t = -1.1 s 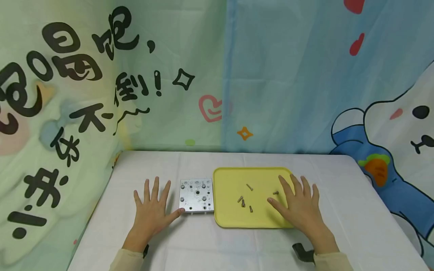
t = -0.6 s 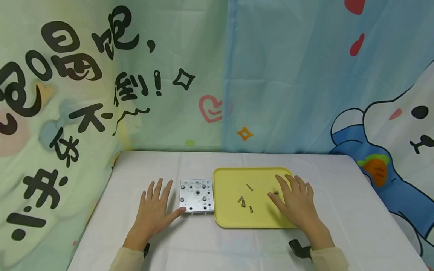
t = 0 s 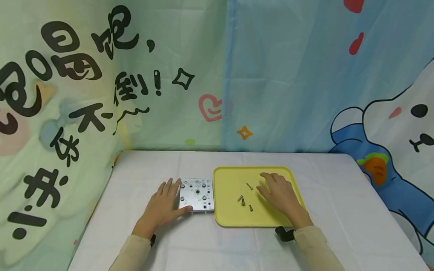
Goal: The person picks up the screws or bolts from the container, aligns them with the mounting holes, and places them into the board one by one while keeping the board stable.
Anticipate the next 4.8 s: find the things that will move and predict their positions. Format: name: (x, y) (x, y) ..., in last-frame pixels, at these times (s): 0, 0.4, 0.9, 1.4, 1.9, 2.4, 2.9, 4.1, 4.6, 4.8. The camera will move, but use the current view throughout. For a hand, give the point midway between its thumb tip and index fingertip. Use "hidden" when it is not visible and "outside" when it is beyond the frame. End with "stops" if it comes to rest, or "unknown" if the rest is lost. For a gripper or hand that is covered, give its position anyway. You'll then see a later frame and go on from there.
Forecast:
thin silver screw: (250, 186) (250, 186) (249, 186) (249, 187) (246, 186) (238, 185) (224, 186) (210, 190) stops
right hand: (270, 177) (265, 183) (264, 185) (265, 185) (262, 183) (254, 183) (243, 183) (227, 185) (230, 184) (237, 182)

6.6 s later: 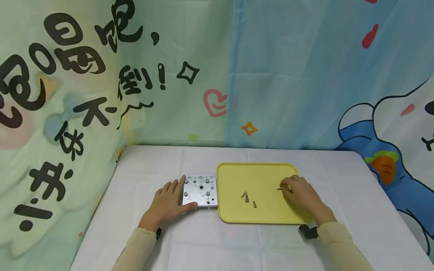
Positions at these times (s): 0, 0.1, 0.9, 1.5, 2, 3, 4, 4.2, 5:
short silver bolt: (280, 189) (280, 189) (274, 189) (255, 189) (241, 191) (218, 195) (214, 197) stops
right hand: (292, 185) (291, 186) (285, 186) (268, 186) (254, 187) (233, 191) (229, 192) (228, 193) (245, 188)

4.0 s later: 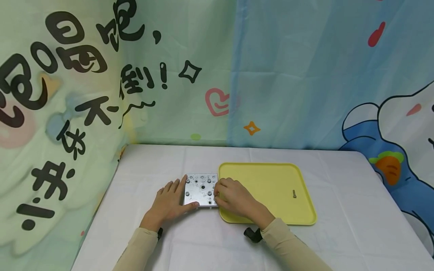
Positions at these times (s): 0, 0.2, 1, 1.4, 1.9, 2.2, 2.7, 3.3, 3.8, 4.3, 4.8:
small silver bolt: (257, 205) (257, 205) (257, 205) (257, 205) (257, 205) (257, 205) (257, 204) (256, 205) (251, 204) (239, 200) (224, 198)
right hand: (231, 192) (230, 193) (247, 188) (264, 190) (271, 199) (269, 202) (270, 202) (271, 201) (266, 198) (255, 196) (241, 194)

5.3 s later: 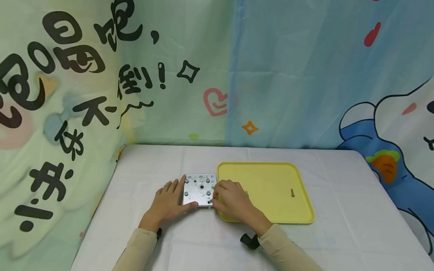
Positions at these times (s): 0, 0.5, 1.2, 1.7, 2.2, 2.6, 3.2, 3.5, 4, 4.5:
thick silver bolt: (247, 198) (247, 198) (247, 198) (247, 198) (247, 198) (247, 197) (247, 198) (244, 198) (235, 195) (218, 185)
right hand: (230, 195) (227, 197) (229, 196) (250, 195) (262, 196) (261, 197) (262, 196) (258, 195) (249, 191) (233, 181)

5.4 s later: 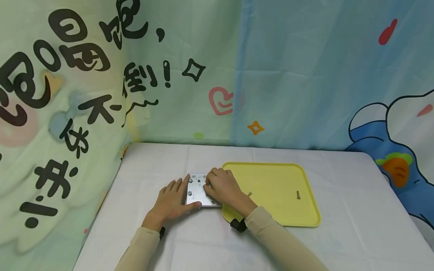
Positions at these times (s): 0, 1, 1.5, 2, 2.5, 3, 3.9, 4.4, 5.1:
medium silver screw: (298, 195) (298, 195) (298, 195) (298, 195) (298, 195) (288, 195) (247, 177) (224, 174) (217, 175)
right hand: (222, 182) (274, 185) (303, 192) (309, 195) (311, 196) (300, 192) (262, 175) (240, 172) (233, 172)

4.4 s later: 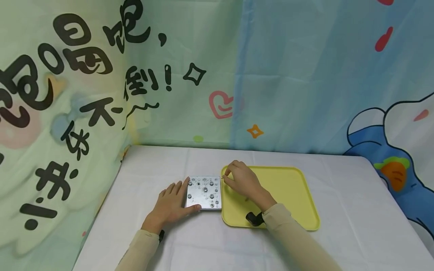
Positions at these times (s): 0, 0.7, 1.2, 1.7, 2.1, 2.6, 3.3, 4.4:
long silver screw: (249, 198) (249, 198) (249, 198) (249, 198) (249, 198) (249, 198) (248, 196) (222, 177)
right hand: (239, 174) (233, 175) (237, 175) (256, 182) (262, 190) (263, 193) (263, 192) (238, 174)

